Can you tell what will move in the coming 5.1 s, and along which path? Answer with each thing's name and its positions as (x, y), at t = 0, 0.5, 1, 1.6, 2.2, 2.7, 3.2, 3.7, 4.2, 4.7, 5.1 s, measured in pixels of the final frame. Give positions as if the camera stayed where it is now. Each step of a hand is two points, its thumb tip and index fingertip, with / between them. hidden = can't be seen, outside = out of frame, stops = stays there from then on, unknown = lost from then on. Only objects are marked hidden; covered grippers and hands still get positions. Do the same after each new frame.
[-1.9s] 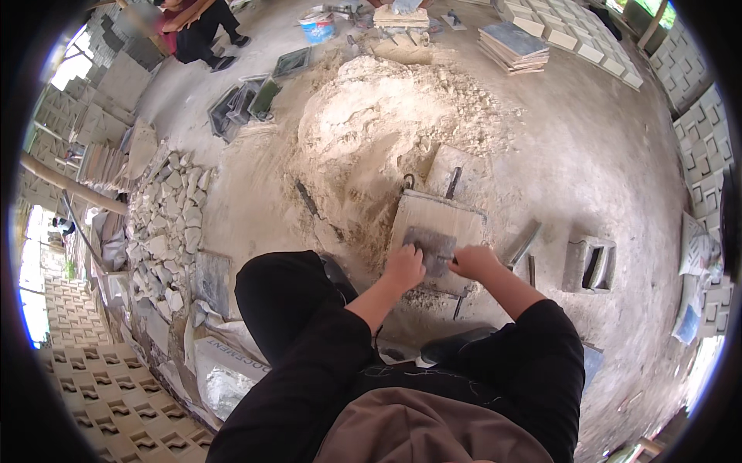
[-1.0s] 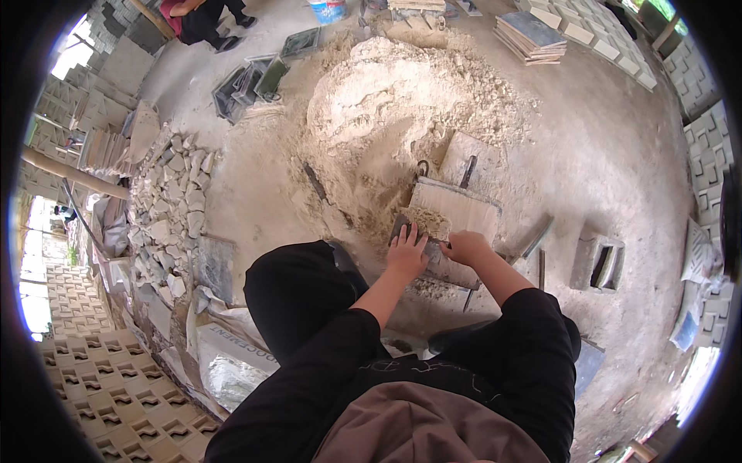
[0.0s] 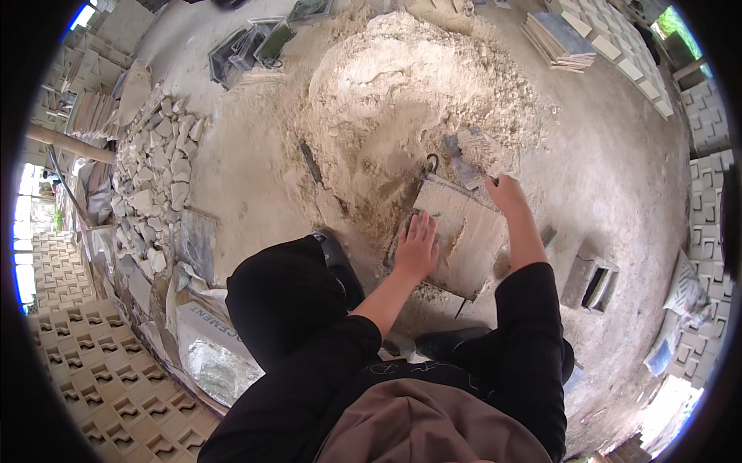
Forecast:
square-bladed metal trowel: (471, 159) (446, 279) (451, 206) (427, 241) (437, 197) (451, 203) (414, 273) (440, 187) (424, 238) (482, 200) (470, 220)
left hand: (435, 243)/(433, 218) (431, 226)/(426, 206) (458, 235)/(461, 214) (454, 247)/(454, 228) (438, 237)/(432, 213) (399, 211)/(401, 212) (382, 210)/(398, 218) (382, 210)/(397, 221) (384, 211)/(397, 225) stops
right hand: (486, 180)/(496, 188) (475, 291)/(489, 294) (477, 231)/(488, 233) (440, 271)/(449, 266) (463, 226)/(473, 229) (462, 229)/(470, 234) (428, 289)/(439, 287) (461, 202)/(466, 206) (445, 253)/(445, 253) (491, 235)/(489, 232) (483, 243)/(482, 244)

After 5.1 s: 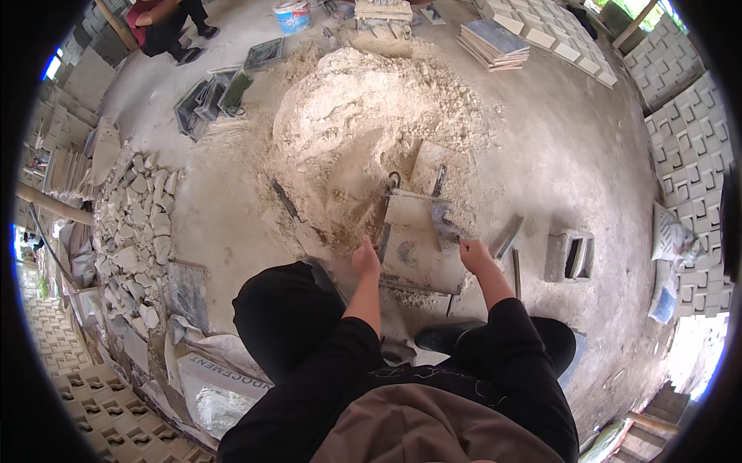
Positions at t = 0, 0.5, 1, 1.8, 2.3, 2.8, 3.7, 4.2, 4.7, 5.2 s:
square-bladed metal trowel: (444, 225) (409, 277) (486, 212) (433, 243) (411, 234) (422, 256) (417, 209) (446, 251) (443, 237) (458, 200)
left hand: (364, 235)/(377, 248) (364, 233)/(378, 244) (373, 235)/(382, 246) (374, 236)/(383, 242) (377, 237)/(383, 242) (379, 234)/(381, 237) (382, 238)/(383, 238) stops
right hand: (460, 242)/(460, 244) (431, 285)/(429, 280) (491, 233)/(490, 231) (446, 274)/(445, 266) (423, 256)/(423, 256) (428, 280)/(430, 281) (424, 227)/(424, 233) (447, 275)/(447, 279) (445, 255)/(444, 263) (461, 222)/(461, 225)

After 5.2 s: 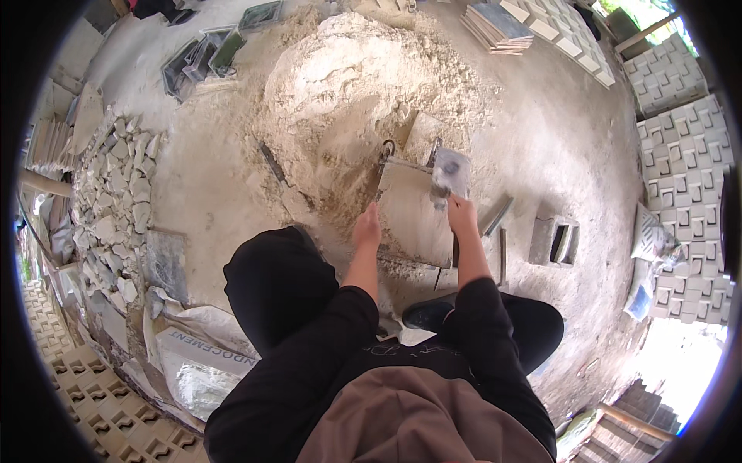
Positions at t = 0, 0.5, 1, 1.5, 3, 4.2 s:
square-bladed metal trowel: (450, 174) (446, 232) (451, 186) (437, 224) (392, 230) (402, 198)
left hand: (373, 204)/(375, 209) (372, 205)/(371, 212) (374, 206)/(372, 210) (373, 208)/(370, 217) (382, 212)/(370, 196) (412, 189)/(408, 167)
right hand: (451, 196)/(450, 200) (441, 251)/(438, 257) (452, 205)/(450, 211) (440, 245)/(439, 255) (409, 255)/(402, 243) (425, 218)/(418, 214)

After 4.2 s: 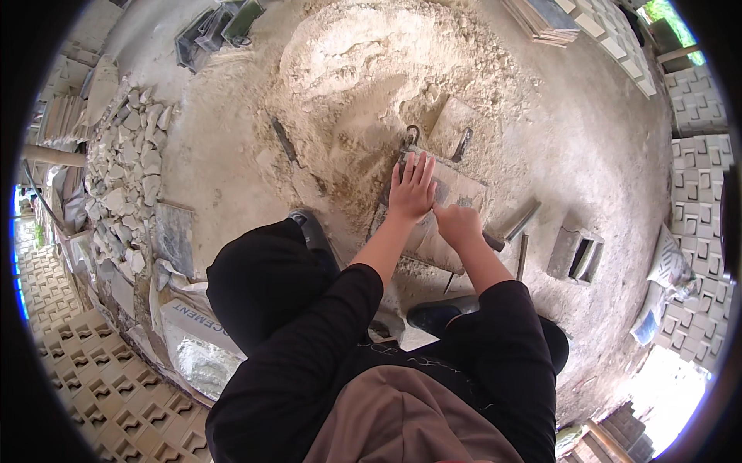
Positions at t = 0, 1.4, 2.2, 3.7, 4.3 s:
square-bladed metal trowel: (422, 192) (419, 214) (417, 214) (412, 202) (439, 197)
left hand: (433, 183)/(432, 158) (429, 211)/(428, 184) (429, 206)/(429, 180) (410, 208)/(399, 182) (439, 207)/(433, 177)
right hand: (444, 216)/(437, 211) (408, 256)/(419, 238) (406, 260)/(415, 256) (409, 244)/(413, 246) (434, 240)/(436, 245)

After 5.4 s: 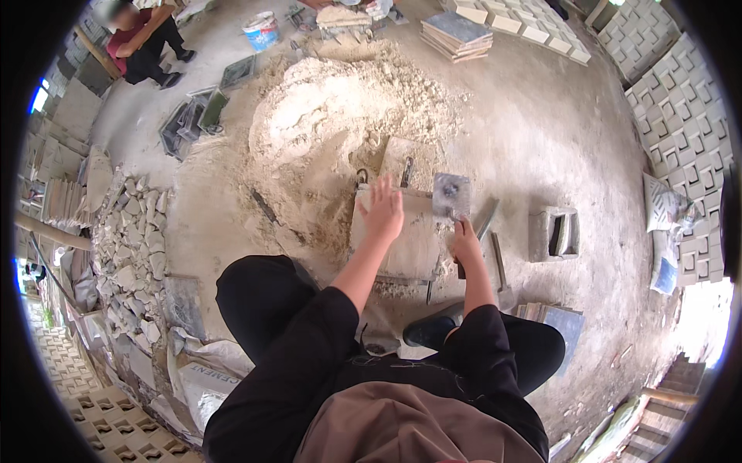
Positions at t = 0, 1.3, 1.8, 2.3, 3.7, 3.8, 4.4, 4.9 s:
square-bladed metal trowel: (451, 197) (408, 236) (410, 225) (413, 194) (385, 212) (390, 214) (408, 222) (424, 231)
left hand: (400, 193)/(388, 175) (396, 279)/(401, 256) (399, 264)/(402, 244) (402, 232)/(407, 214) (396, 217)/(380, 196) (403, 219)/(387, 198) (419, 227)/(405, 205) (434, 237)/(422, 213)
right hand: (457, 223)/(459, 221) (404, 266)/(414, 264) (405, 253)/(413, 255) (411, 217)/(418, 222) (382, 248)/(386, 237) (387, 250)/(390, 239) (402, 257)/(406, 247) (415, 268)/(418, 258)

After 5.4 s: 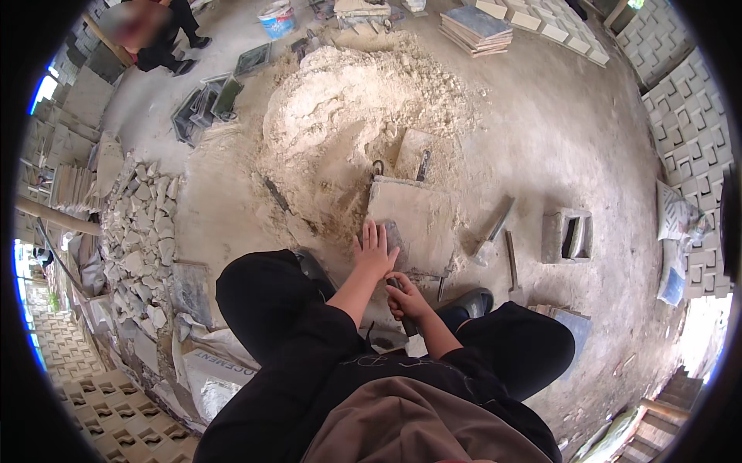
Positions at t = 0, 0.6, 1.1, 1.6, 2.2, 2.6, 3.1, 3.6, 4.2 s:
square-bladed metal trowel: (380, 248) (395, 237) (409, 219) (415, 209) (430, 230) (437, 199) (440, 209) (433, 216) (418, 189)
right hand: (388, 288)/(387, 279) (400, 276)/(406, 261) (413, 256)/(419, 243) (417, 241)/(422, 231) (425, 258)/(430, 253) (432, 219)/(436, 220) (439, 230)/(440, 231) (430, 240)/(436, 238) (420, 215)/(422, 214)

